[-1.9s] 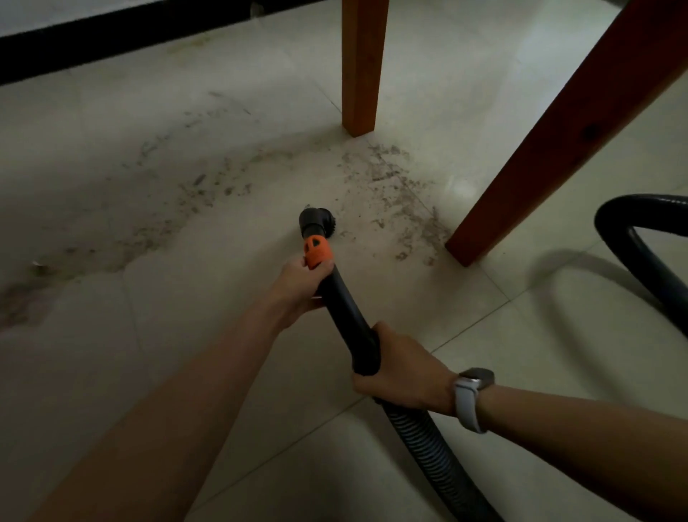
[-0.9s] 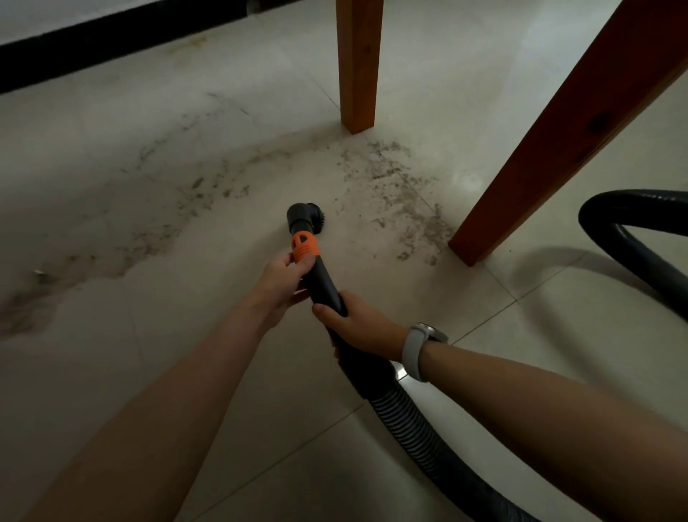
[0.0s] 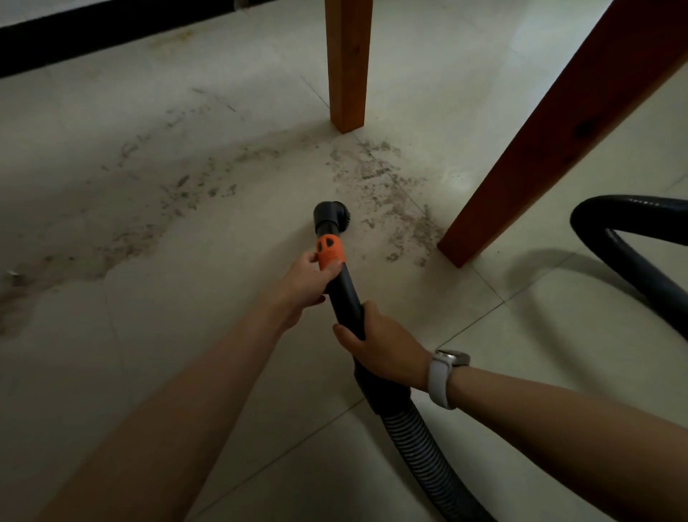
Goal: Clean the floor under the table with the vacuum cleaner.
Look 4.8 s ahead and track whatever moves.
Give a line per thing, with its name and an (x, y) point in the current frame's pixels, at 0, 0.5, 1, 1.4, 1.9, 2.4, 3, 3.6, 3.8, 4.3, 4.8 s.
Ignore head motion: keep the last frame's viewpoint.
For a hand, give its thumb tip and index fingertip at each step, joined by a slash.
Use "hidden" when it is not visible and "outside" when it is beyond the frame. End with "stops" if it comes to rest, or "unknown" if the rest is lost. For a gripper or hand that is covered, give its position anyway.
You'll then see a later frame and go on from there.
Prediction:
black vacuum hose with orange-trimmed handle and brush nozzle: (348, 310) (366, 338) (357, 330) (397, 360) (434, 355) (438, 319) (458, 286) (451, 300) (460, 293) (452, 275) (440, 239)
left hand: (341, 261)/(326, 255) (356, 275)/(350, 278) (358, 278)/(344, 271) (398, 309)/(379, 294) (438, 306)/(419, 287) (377, 306)/(350, 279) (350, 360)/(336, 306) stops
right hand: (333, 325)/(354, 324) (350, 364)/(369, 353) (340, 332)/(355, 335) (381, 366)/(394, 370) (418, 355)/(431, 362) (422, 318)/(431, 324) (446, 284)/(443, 296) (442, 301)/(437, 313) (451, 294)/(445, 309) (442, 279)/(441, 295) (431, 242)/(428, 260)

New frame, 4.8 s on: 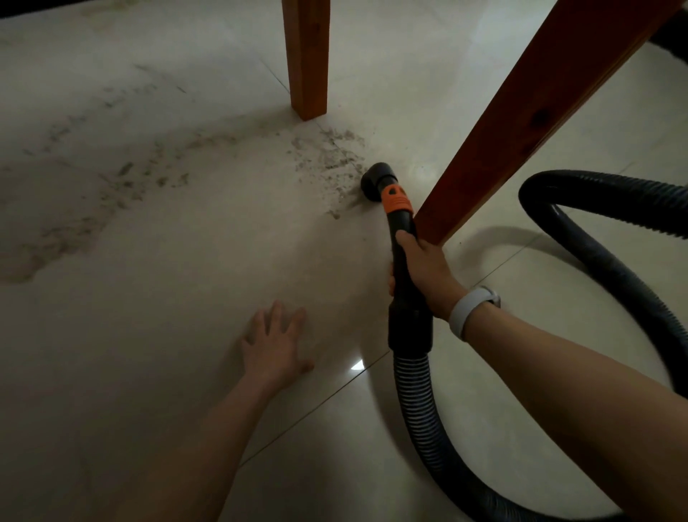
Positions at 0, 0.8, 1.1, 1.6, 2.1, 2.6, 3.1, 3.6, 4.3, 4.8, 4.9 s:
black vacuum hose with orange-trimmed handle and brush nozzle: (403, 231) (405, 266) (419, 231) (424, 254) (424, 299) (410, 265) (402, 212) (401, 235) (391, 219) (386, 209) (382, 225)
left hand: (313, 359)/(301, 304) (314, 359)/(300, 305) (313, 360)/(300, 305) (313, 360)/(300, 305) (313, 359)/(300, 305) (314, 359)/(301, 305) (313, 360)/(301, 305) (311, 361)/(302, 305) (300, 361)/(296, 305) stops
right hand: (395, 234)/(392, 253) (387, 278)/(403, 268) (399, 241)/(410, 240) (407, 262)/(410, 261) (409, 308)/(411, 305) (394, 272)/(395, 276) (383, 219)/(385, 226) (388, 245)/(386, 248) (378, 225)/(379, 230) (370, 215)/(378, 216) (356, 240)/(375, 236)

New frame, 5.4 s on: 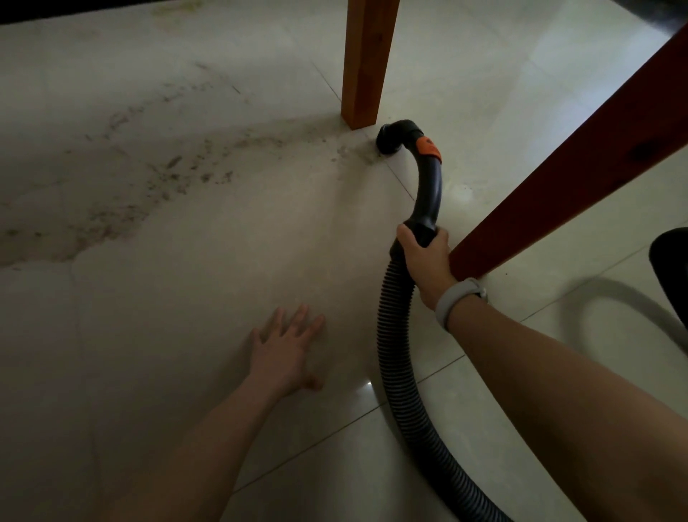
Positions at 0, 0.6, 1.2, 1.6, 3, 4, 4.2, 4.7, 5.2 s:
black vacuum hose with orange-trimmed handle and brush nozzle: (425, 215) (421, 259) (397, 210) (377, 256) (197, 300) (140, 312) (126, 311) (130, 326) (68, 310)
left hand: (322, 381)/(322, 310) (322, 381)/(322, 311) (322, 381)/(303, 306) (303, 367)/(289, 312) (125, 480)/(90, 418) (123, 483)/(88, 417) (111, 491)/(83, 421) (108, 493)/(82, 424) outside/(25, 457)
right hand: (400, 224)/(418, 224) (399, 277)/(413, 271) (376, 226)/(395, 224) (357, 276)/(375, 265) (180, 332)/(206, 315) (121, 349)/(154, 321) (110, 346)/(138, 322) (121, 364)/(142, 338) (44, 344)/(85, 321)

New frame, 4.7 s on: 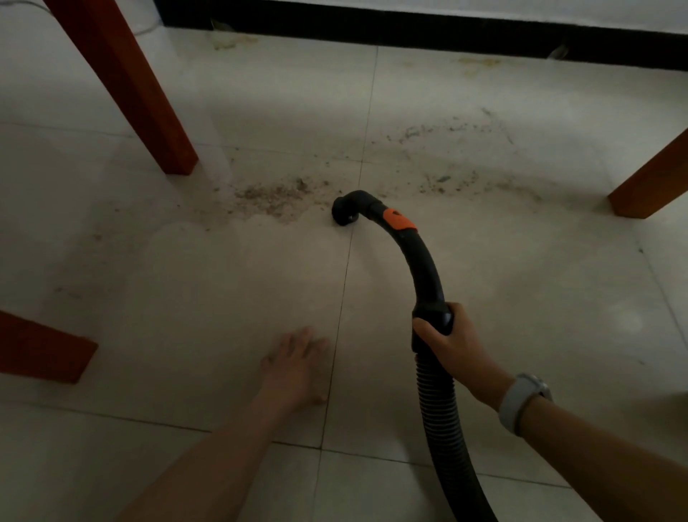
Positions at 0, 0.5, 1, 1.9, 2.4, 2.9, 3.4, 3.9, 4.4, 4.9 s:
black vacuum hose with orange-trimmed handle and brush nozzle: (429, 294) (394, 260) (382, 277) (353, 236) (373, 264) (363, 300) (361, 283) (331, 241) (316, 228) (351, 268)
left hand: (326, 396)/(325, 336) (291, 394)/(288, 335) (277, 397)/(265, 334) stops
right hand: (412, 317)/(428, 306) (376, 275)/(391, 272) (364, 297)/(382, 291) (335, 253)/(352, 253) (356, 284)/(372, 280) (348, 323)/(364, 310) (345, 304)/(365, 292) (313, 257)/(333, 254) (299, 244)/(321, 241) (335, 286)/(353, 282)

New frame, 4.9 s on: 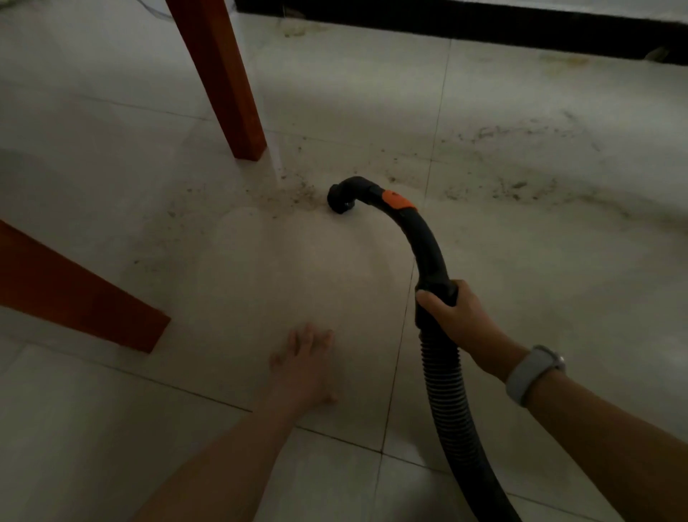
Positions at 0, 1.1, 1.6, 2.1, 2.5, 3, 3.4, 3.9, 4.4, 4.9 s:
black vacuum hose with orange-trimmed handle and brush nozzle: (432, 272) (375, 219) (382, 239) (366, 272) (358, 265) (348, 228) (332, 219) (333, 264) (320, 244) (299, 258)
left hand: (336, 394)/(328, 327) (333, 389)/(319, 325) (319, 386)/(307, 322) (317, 382)/(305, 323) (279, 343)/(266, 298) (260, 357)/(244, 310) (253, 382)/(236, 322) (253, 383)/(234, 320) (252, 384)/(229, 324) (253, 383)/(228, 323)
right hand: (414, 289)/(431, 286) (354, 234)/(378, 233) (363, 255)/(383, 253) (347, 290)/(371, 282) (340, 290)/(364, 277) (328, 247)/(353, 246) (312, 238)/(332, 241) (319, 289)/(338, 276) (300, 264)/(323, 258) (285, 281)/(303, 269)

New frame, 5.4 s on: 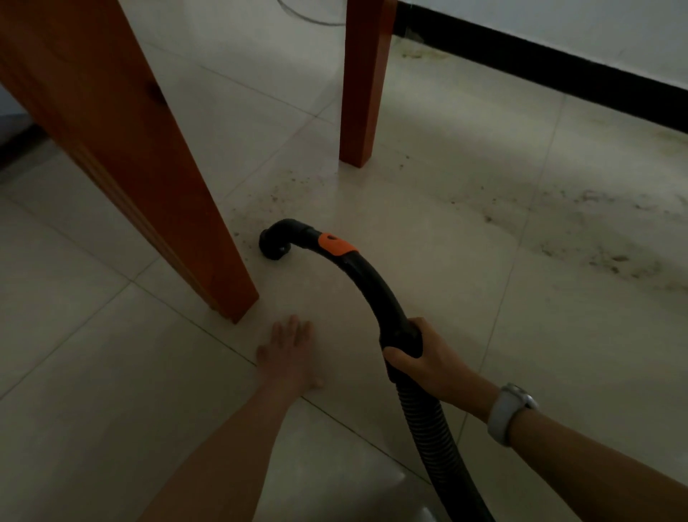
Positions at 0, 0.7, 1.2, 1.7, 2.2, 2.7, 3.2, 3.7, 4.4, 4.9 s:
black vacuum hose with orange-trimmed handle and brush nozzle: (392, 321) (380, 319) (383, 286) (390, 235) (392, 218) (370, 257) (359, 295) (327, 265) (352, 216) (395, 227)
right hand: (379, 347)/(393, 329) (373, 352)/(381, 321) (371, 313)/(383, 293) (373, 252)/(394, 246) (374, 230)/(391, 229) (356, 272)/(369, 262) (351, 320)/(358, 301) (320, 289)/(332, 265) (337, 238)/(357, 225) (382, 252)/(403, 237)

